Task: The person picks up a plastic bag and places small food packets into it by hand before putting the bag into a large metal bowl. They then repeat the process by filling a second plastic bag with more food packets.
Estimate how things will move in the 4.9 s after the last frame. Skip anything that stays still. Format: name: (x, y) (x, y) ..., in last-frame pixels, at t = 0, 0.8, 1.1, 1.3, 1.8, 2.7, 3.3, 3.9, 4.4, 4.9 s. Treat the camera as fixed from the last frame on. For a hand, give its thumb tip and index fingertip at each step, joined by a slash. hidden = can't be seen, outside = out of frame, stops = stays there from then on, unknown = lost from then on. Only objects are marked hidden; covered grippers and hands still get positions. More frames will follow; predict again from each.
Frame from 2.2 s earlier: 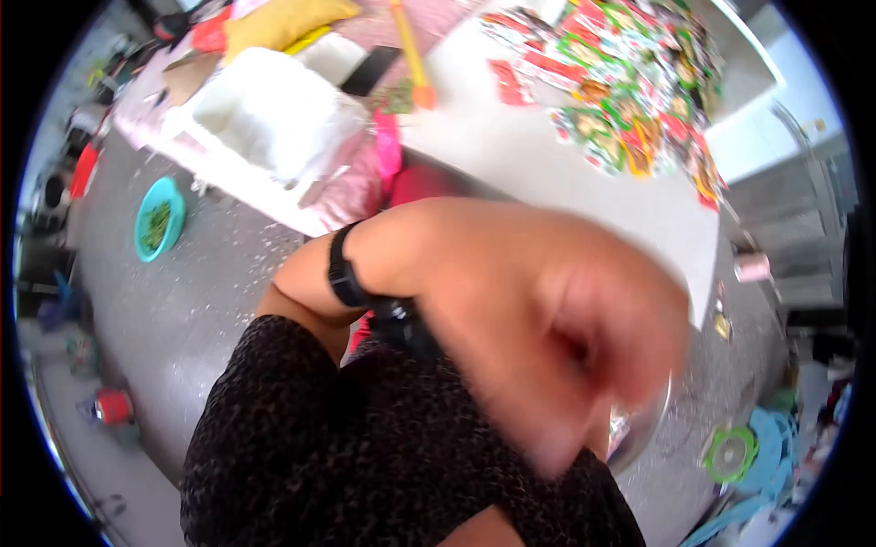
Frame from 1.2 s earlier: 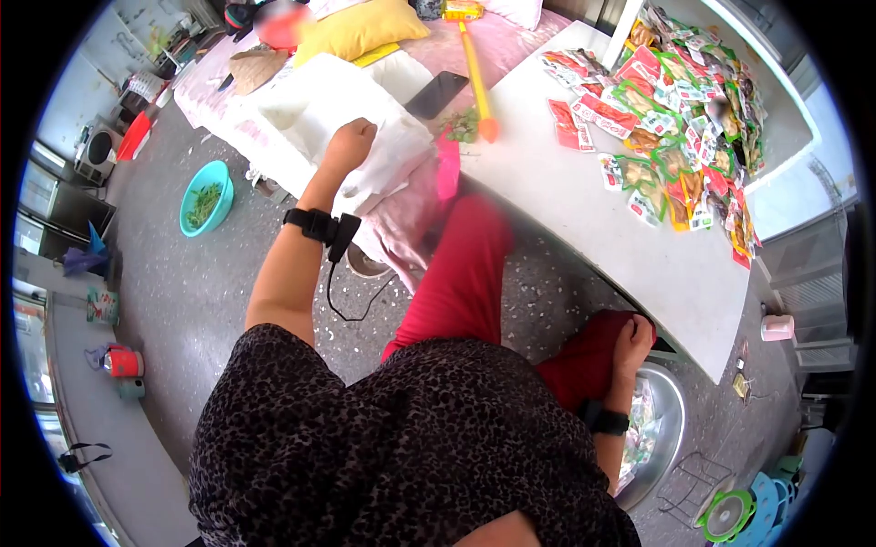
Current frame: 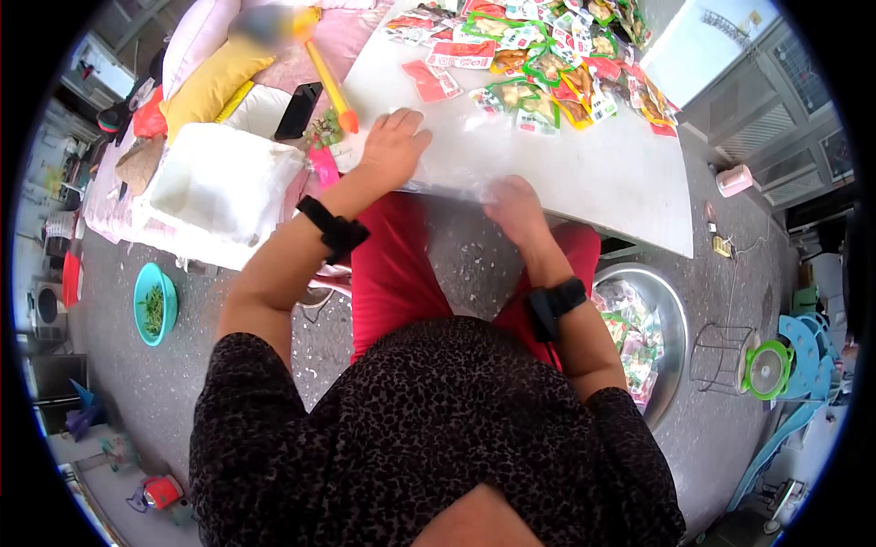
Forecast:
clear plastic bag: (458, 157) (443, 147) (445, 146) (444, 145) (447, 141) (451, 128) (454, 126) (458, 131) (463, 135) (465, 137)
light green food packet: (535, 109) (535, 109) (535, 109) (535, 109) (535, 109) (537, 113) (583, 144) (548, 176) (524, 162) (497, 145)
left hand: (422, 151)/(429, 143) (486, 179)/(482, 183) (484, 172)/(484, 173) (491, 171)/(487, 168) (481, 161)/(479, 165) (487, 164)/(484, 160) (490, 166)/(484, 165) (500, 163)/(493, 163) (513, 174)/(507, 175) (509, 181)/(505, 182)
right hand: (491, 186)/(493, 182) (489, 172)/(486, 173) (494, 173)/(489, 172) (496, 173)/(491, 174) (495, 172)/(492, 172) (547, 128)/(559, 123) (605, 158)/(605, 148) (578, 183)/(576, 172) (554, 169)/(551, 160) (536, 171)/(536, 164)

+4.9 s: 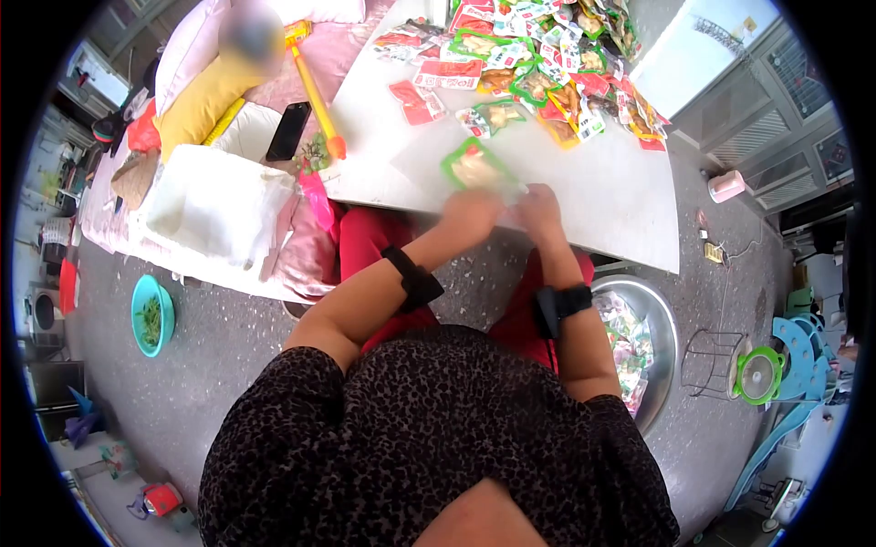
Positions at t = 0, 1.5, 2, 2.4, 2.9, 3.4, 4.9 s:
clear plastic bag: (449, 167) (458, 165) (458, 165) (458, 165) (458, 165) (449, 170) (457, 184)
light green food packet: (480, 174) (464, 161) (464, 161) (464, 161) (464, 161) (464, 161) (450, 172)
light green food packet: hidden (535, 107) (546, 155) (540, 156) (548, 196) (540, 220) (479, 199)
light green food packet: hidden (500, 99) (511, 131) (505, 136) (505, 158) stops
left hand: (493, 208)/(489, 209) (520, 122)/(514, 120) (518, 183)/(518, 175) (520, 176)/(521, 170) (540, 194)/(546, 197) (491, 213)/(482, 201) (494, 220)/(490, 217)
right hand: (519, 197)/(520, 188) (550, 190)/(553, 181) (567, 188)/(569, 182) (563, 198)/(564, 192) (560, 212)/(556, 208) (558, 229)/(557, 221) (504, 200)/(499, 193)

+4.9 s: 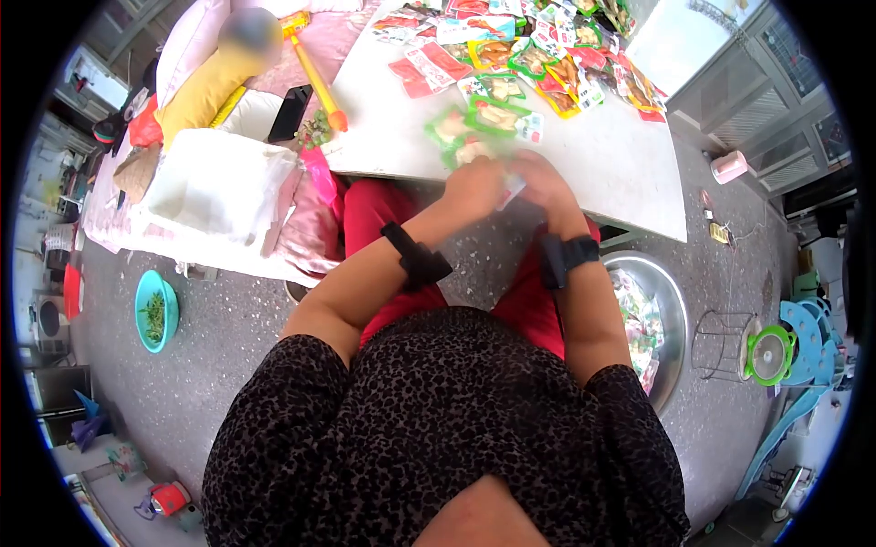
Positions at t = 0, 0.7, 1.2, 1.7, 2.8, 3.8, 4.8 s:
light green food packet: (452, 130) (457, 124) (461, 119) (459, 123) (468, 130) stops
light green food packet: (482, 163) (442, 142) stops
light green food packet: (504, 119) (504, 119) (494, 111) (518, 137) (553, 173) (540, 174) (539, 168)
right hand: (507, 162)/(502, 157) (500, 159)/(495, 156) (504, 124)/(514, 107) (509, 136)/(527, 128) (572, 185)/(572, 175) (554, 184)/(554, 184) (540, 177)/(542, 180)

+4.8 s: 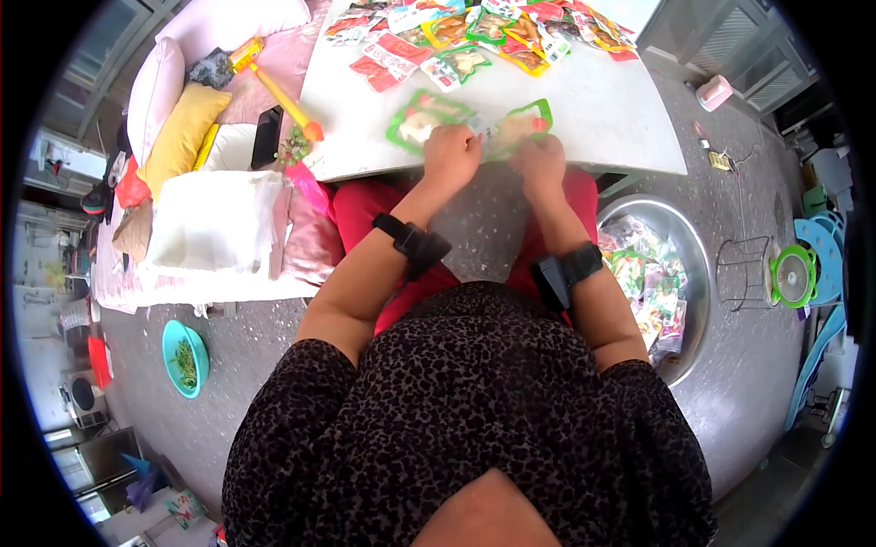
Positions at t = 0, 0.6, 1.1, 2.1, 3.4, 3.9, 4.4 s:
clear plastic bag: (431, 126) (433, 126) (431, 125) (426, 129) (638, 272) (622, 269) hidden
light green food packet: (515, 129) (499, 149) (466, 128) (443, 123) hidden hidden hidden
left hand: (472, 141)/(468, 142) (475, 156)/(471, 156) (479, 154)/(476, 154) (460, 170)/(460, 160) (447, 230)/(445, 221) (443, 230)/(441, 222) (320, 206)/(313, 197)
right hand: (522, 138)/(524, 141) (515, 158)/(516, 160) (479, 154)/(478, 156) (494, 156)/(489, 156) (658, 286)/(662, 282) (610, 301)/(608, 301) (597, 194)/(599, 188)

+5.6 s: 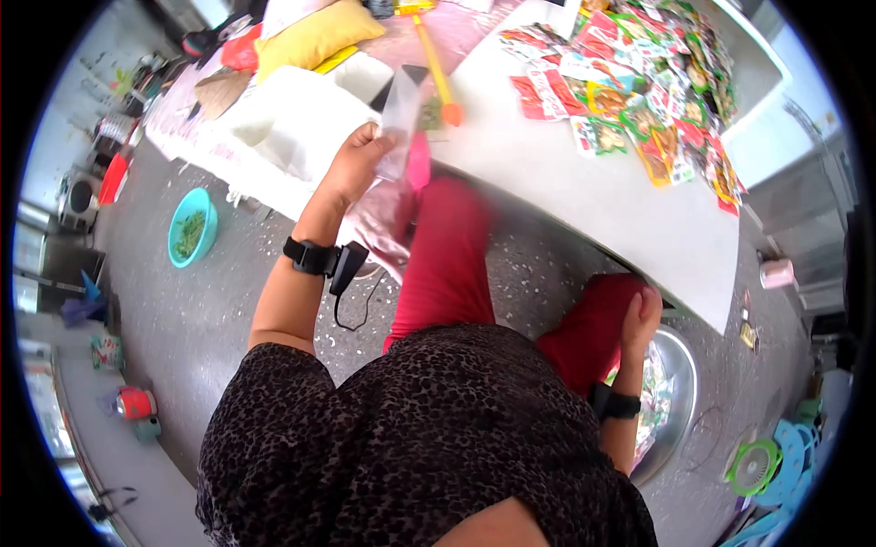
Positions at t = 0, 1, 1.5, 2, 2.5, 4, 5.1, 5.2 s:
clear plastic bag: (398, 123) (677, 309) (567, 164) (530, 155) (528, 146) (529, 150) (543, 168) (541, 166)
dark green and white food packet: (598, 135) (598, 135) (598, 135) (598, 135) (598, 135) (631, 171) (582, 183) (578, 179)
left hand: (393, 139)/(395, 142) (629, 265)/(632, 269) (511, 142)/(504, 143) (563, 194)/(556, 187) (559, 181)/(554, 182) (564, 186)/(559, 182) (578, 195)/(576, 191) (578, 194)/(576, 190)
right hand: (638, 296)/(644, 290) (714, 338)/(710, 325) (618, 194)/(618, 197) (566, 176)/(565, 182) (568, 173)/(564, 179) (650, 182)/(646, 174) (600, 207)/(599, 206) (594, 202)/(590, 200)

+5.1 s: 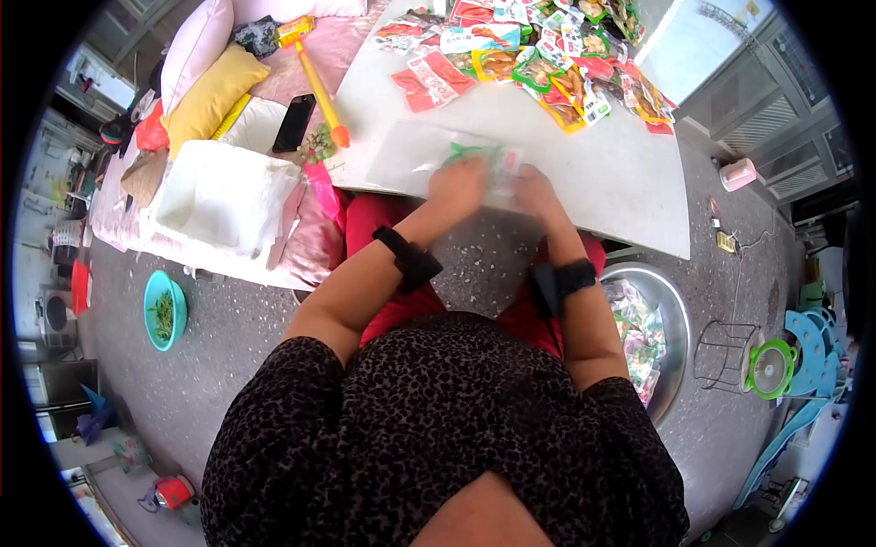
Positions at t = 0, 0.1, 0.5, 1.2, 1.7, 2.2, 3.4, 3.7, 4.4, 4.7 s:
clear plastic bag: (435, 161) (433, 159) (428, 157) (440, 137) (428, 134) (425, 139) (441, 165) (438, 159) (433, 148) (433, 148)
dark green and white food packet: (483, 160) (476, 158) (456, 155) (450, 129) (447, 125) (447, 128) (447, 143) (449, 137) (447, 129) (447, 129)
dark green and white food packet: (542, 68) (542, 68) (542, 68) (542, 68) (541, 67) (530, 123) (458, 164) (447, 158) (429, 148) (429, 148)
left hand: (479, 175)/(476, 172) (479, 174)/(477, 170) (482, 178)/(482, 169) (467, 173)/(467, 166) (469, 177)/(470, 173) (468, 175)/(465, 173) (498, 185)/(498, 181) (501, 190)/(500, 186) (480, 181)/(483, 163) (481, 182)/(484, 163)
right hand: (506, 178)/(506, 177) (498, 176)/(494, 175) (489, 169)/(488, 170) (500, 147)/(498, 145) (541, 93)/(541, 91) (559, 128)/(557, 124) (507, 168)/(505, 169) (503, 172)/(501, 173) (598, 133)/(598, 129) (608, 102)/(618, 99)

